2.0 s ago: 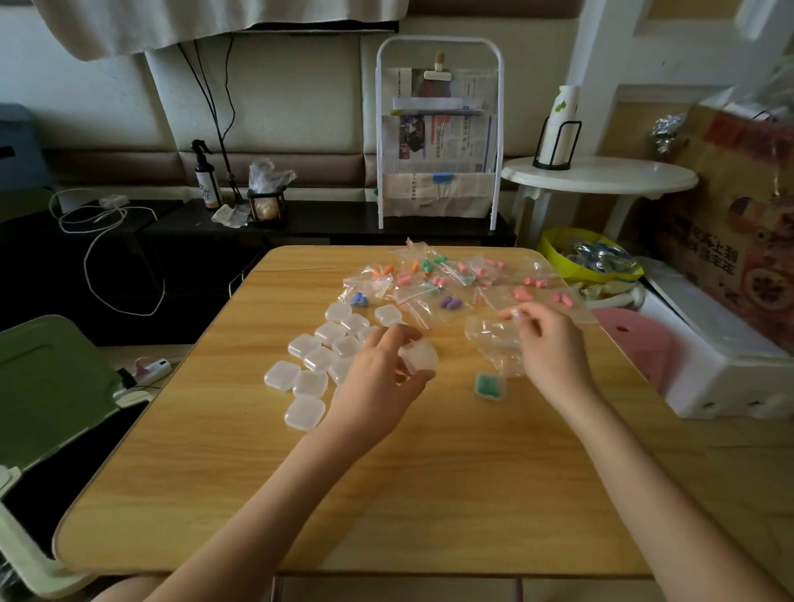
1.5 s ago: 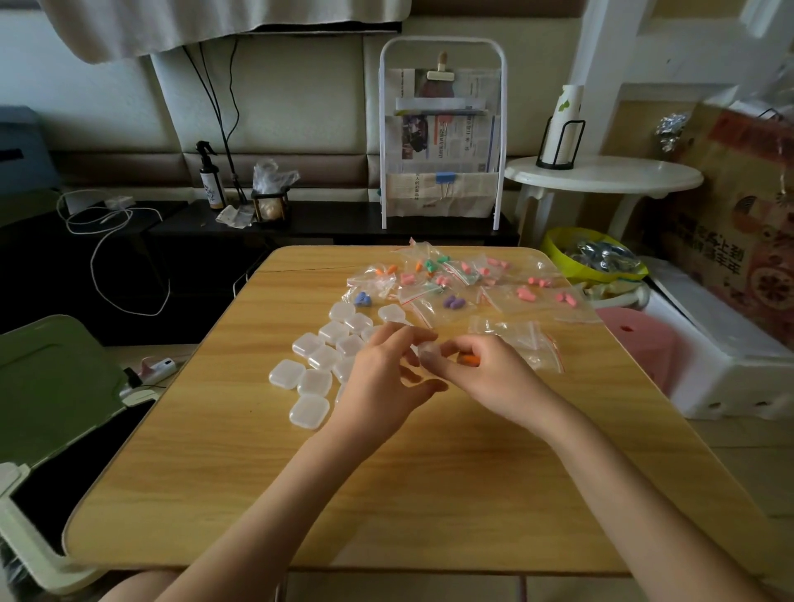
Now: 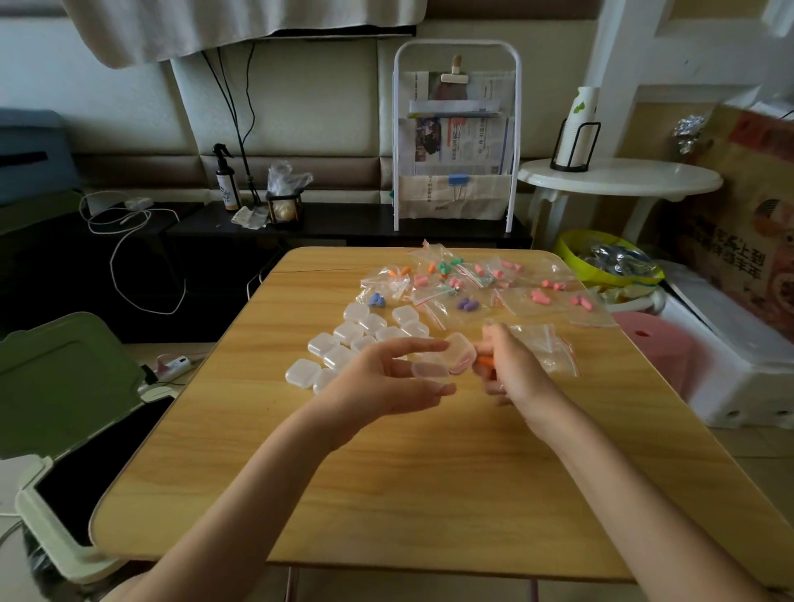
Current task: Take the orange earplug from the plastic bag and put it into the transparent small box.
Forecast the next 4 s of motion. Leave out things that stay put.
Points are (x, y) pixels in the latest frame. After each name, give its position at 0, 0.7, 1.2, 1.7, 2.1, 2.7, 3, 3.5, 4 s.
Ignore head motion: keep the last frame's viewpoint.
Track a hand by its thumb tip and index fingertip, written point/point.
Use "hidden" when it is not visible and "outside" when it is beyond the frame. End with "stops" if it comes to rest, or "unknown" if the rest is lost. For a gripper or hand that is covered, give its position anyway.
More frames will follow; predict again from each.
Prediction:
small transparent box: (437, 364) (436, 357) (444, 351) (421, 349) (425, 350) (441, 356) (444, 355) (449, 345) (519, 314)
orange earplugs: (485, 362) (456, 347) (444, 354) (463, 350) (461, 331) (443, 360) (445, 357) (448, 343) (519, 314)
left hand: (443, 395)/(450, 350) (459, 377)/(444, 335) (471, 369)/(459, 338) (418, 344)/(426, 334) (426, 341)/(432, 335) (436, 346)/(448, 335) (439, 347)/(434, 337) (418, 340)/(437, 342) (409, 363)/(424, 356)
right hand: (481, 324)/(463, 367) (453, 321)/(449, 327) (444, 326)/(442, 347) (463, 337)/(460, 323) (456, 328)/(461, 314) (438, 338)/(450, 340) (474, 306)/(457, 296) (441, 344)/(436, 324) (515, 314)/(513, 296)

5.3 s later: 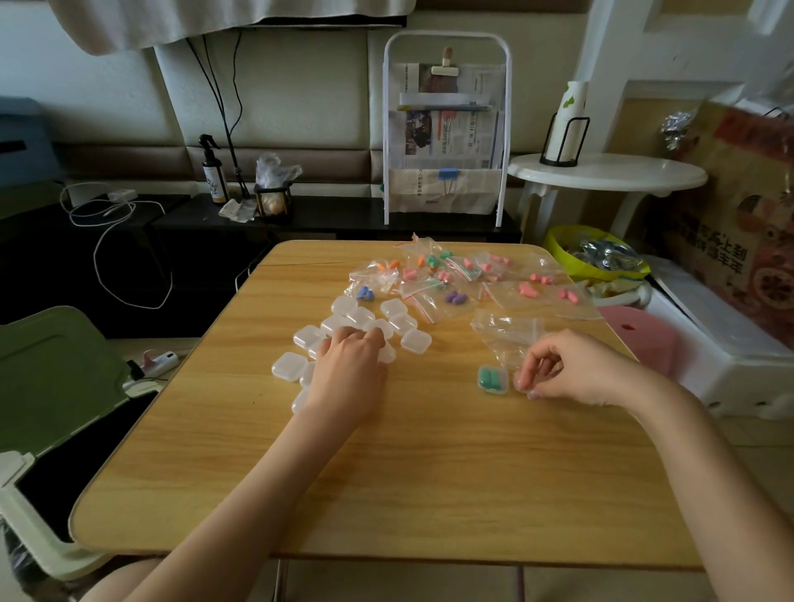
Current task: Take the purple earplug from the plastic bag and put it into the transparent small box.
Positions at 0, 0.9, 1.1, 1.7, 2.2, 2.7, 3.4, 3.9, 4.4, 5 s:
small transparent box: (385, 354) (428, 380) (427, 381) stops
clear plastic zip bag: (445, 302) (430, 302) (437, 307) (418, 337) (419, 341) (415, 342) (407, 341) (412, 335) (402, 346) (410, 352)
purple earplugs: (455, 298) hidden hidden hidden hidden hidden hidden (397, 340) (376, 354) (391, 361)
left hand: (377, 353)/(379, 333) (441, 384)/(431, 348) (439, 358)/(430, 337) (420, 323)/(425, 330) (418, 326)/(427, 320) (406, 325)/(407, 357) (400, 324)/(395, 357) (393, 308)/(398, 336) (356, 307)/(365, 331) (383, 311)/(382, 337)
right hand: (528, 400)/(521, 393) (424, 316)/(423, 314) (450, 313)/(445, 320) (412, 346)/(425, 350) (422, 331)/(422, 345) (416, 336)/(425, 365) (421, 354)/(417, 346) (412, 344)/(410, 331) (423, 356)/(410, 333) (402, 354)/(383, 332)

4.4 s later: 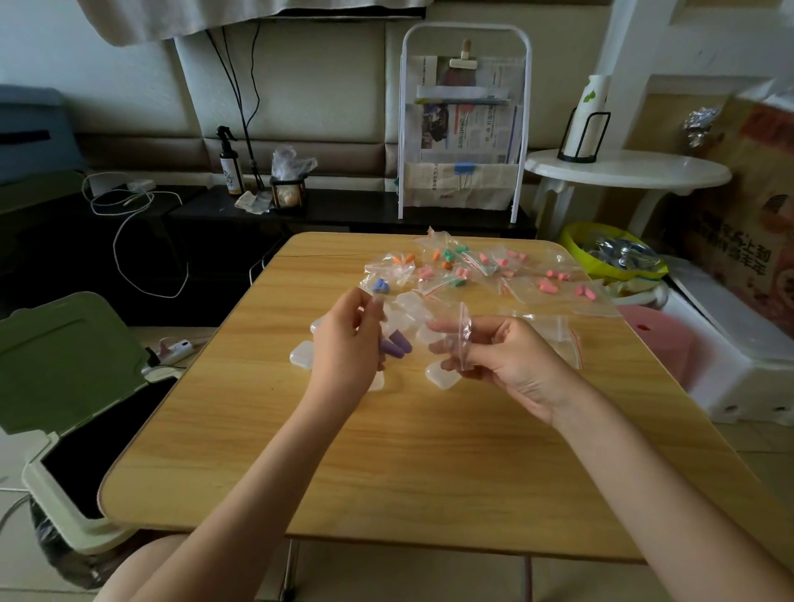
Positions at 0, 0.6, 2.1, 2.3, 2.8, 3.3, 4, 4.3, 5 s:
clear plastic zip bag: (424, 335) (432, 341) (431, 336) (441, 328) (437, 330) (438, 328) (429, 333) (424, 328) (412, 312)
purple earplugs: (395, 344) (410, 351) (420, 340) (435, 327) (427, 329) (428, 331) (421, 332) (421, 331) (441, 327)
left hand: (376, 297)/(384, 321) (403, 301)/(400, 327) (380, 302)/(400, 341) (416, 327)/(417, 335) (416, 328)/(407, 343) (419, 328)/(405, 323) (399, 323)/(383, 320) (390, 316)/(378, 310) (393, 320)/(392, 311)
right hand: (442, 347)/(429, 324) (421, 345)/(403, 322) (416, 347)/(412, 331) (425, 333)/(423, 316) (422, 341)/(411, 316) (432, 333)/(418, 306) (421, 340)/(419, 335) (418, 336)/(419, 333) (434, 329)/(433, 326)

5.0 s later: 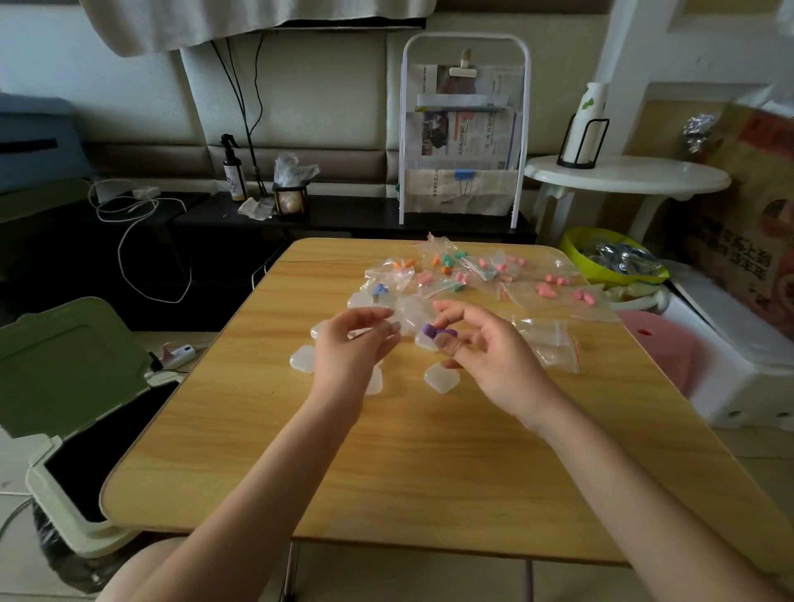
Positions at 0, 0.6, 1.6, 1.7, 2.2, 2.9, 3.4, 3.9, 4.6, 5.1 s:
small transparent box: (442, 377) (442, 377) (444, 355) (442, 355) (433, 347) (426, 334) (434, 343) (458, 368) (435, 358) (432, 358)
clear plastic zip bag: (409, 317) (472, 311) (545, 327) stops
purple earplugs: (438, 331) (463, 330) (481, 352) (481, 352) (478, 355) (490, 350) (483, 360) (468, 356) (448, 350) (436, 354)
left hand: (392, 325)/(391, 315) (425, 326)/(416, 299) (451, 373)/(442, 331) (449, 374)/(441, 333) (454, 372)/(434, 334) (423, 330)/(427, 325) (426, 339)/(447, 347) (450, 364)/(459, 358) (426, 351)/(424, 332) (434, 359)/(421, 336)
right hand: (431, 334)/(430, 331) (459, 328)/(457, 328) (486, 338)/(457, 339) (492, 330)/(464, 345) (434, 340)/(434, 351) (445, 341)/(438, 310) (440, 346)/(434, 331) (480, 312)/(452, 323) (439, 351)/(436, 345) (434, 354)/(438, 337)

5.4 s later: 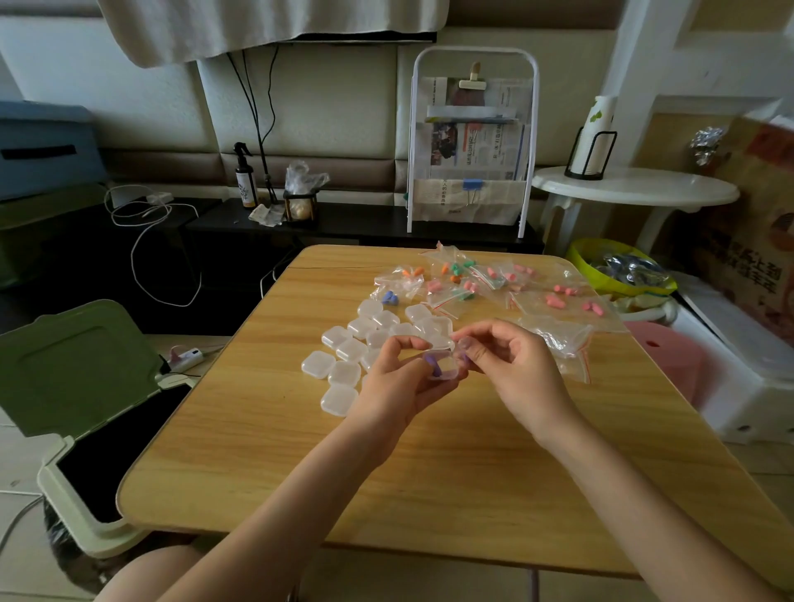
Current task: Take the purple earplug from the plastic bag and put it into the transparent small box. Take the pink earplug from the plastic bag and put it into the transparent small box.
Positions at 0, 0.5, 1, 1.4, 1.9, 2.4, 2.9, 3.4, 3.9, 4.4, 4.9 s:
small transparent box: (444, 364) (450, 360) (455, 361) (450, 363) (448, 364) (447, 364) (443, 369) (451, 359) (504, 335) (561, 370) (579, 391)
purple earplugs: (444, 361) (454, 358) (458, 359) (453, 359) (449, 361) (444, 364) (444, 369) (451, 362) (504, 335) (561, 371) (579, 392)
left hand: (435, 364)/(433, 345) (453, 366)/(440, 345) (455, 362)/(455, 351) (453, 373)/(446, 355) (447, 370)/(455, 349) (440, 360)/(452, 348) (446, 360)/(435, 352) (430, 345)/(440, 343) (436, 355)/(450, 351) (411, 364)/(430, 364) (393, 379)/(396, 373)
right hand: (460, 340)/(452, 337) (459, 341)/(460, 347) (466, 338)/(462, 344) (463, 339)/(459, 348) (458, 341)/(459, 353) (456, 354)/(455, 357) (466, 335)/(467, 317) (440, 368)/(444, 347) (493, 337)/(490, 319) (559, 359)/(557, 365) (573, 373)/(565, 370)

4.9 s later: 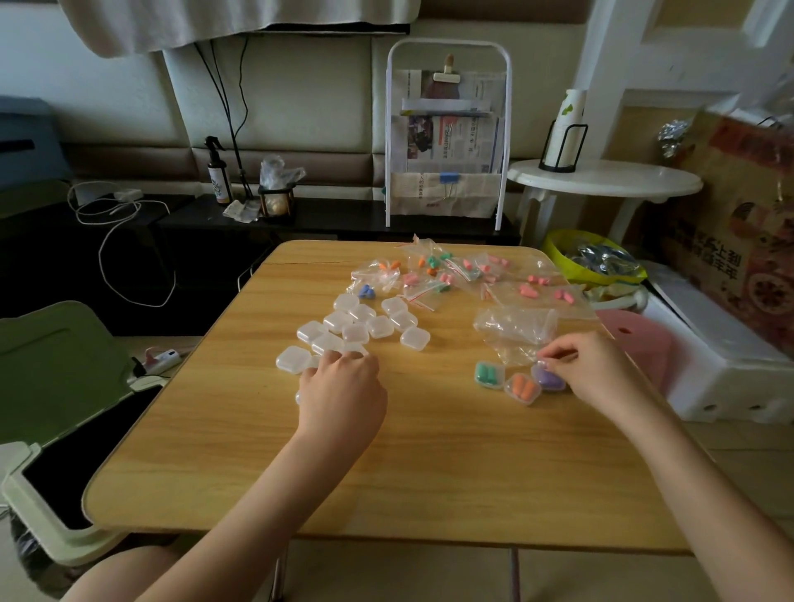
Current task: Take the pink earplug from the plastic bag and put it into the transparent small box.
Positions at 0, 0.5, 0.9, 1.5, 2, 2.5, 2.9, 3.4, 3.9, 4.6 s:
small transparent box: hidden (382, 375) (403, 380) (413, 369) (409, 357) stops
clear plastic zip bag: (413, 284) (413, 284) (413, 284) (418, 283) (422, 295) (438, 328) (442, 348) (440, 350) (444, 358) (440, 337)
pink earplugs: (409, 278) (409, 278) (409, 278) (411, 273) hidden hidden hidden hidden hidden (409, 328)
left hand: (368, 372)/(371, 366) (375, 379)/(389, 344) (418, 382)/(412, 351) (395, 370)/(413, 368) (427, 311)/(420, 313) (455, 338)/(439, 349) (433, 350)/(435, 359) (423, 355)/(411, 366) (450, 365)/(439, 381) (395, 315)/(410, 329)
right hand: (544, 360)/(537, 357) (499, 346)/(492, 342) (459, 331)/(445, 312) (422, 291)/(418, 287) (439, 290)/(431, 280) (447, 336)/(451, 324) (455, 351)/(445, 350) (456, 350)/(455, 347) (430, 368)/(414, 373) (451, 355)/(425, 309)

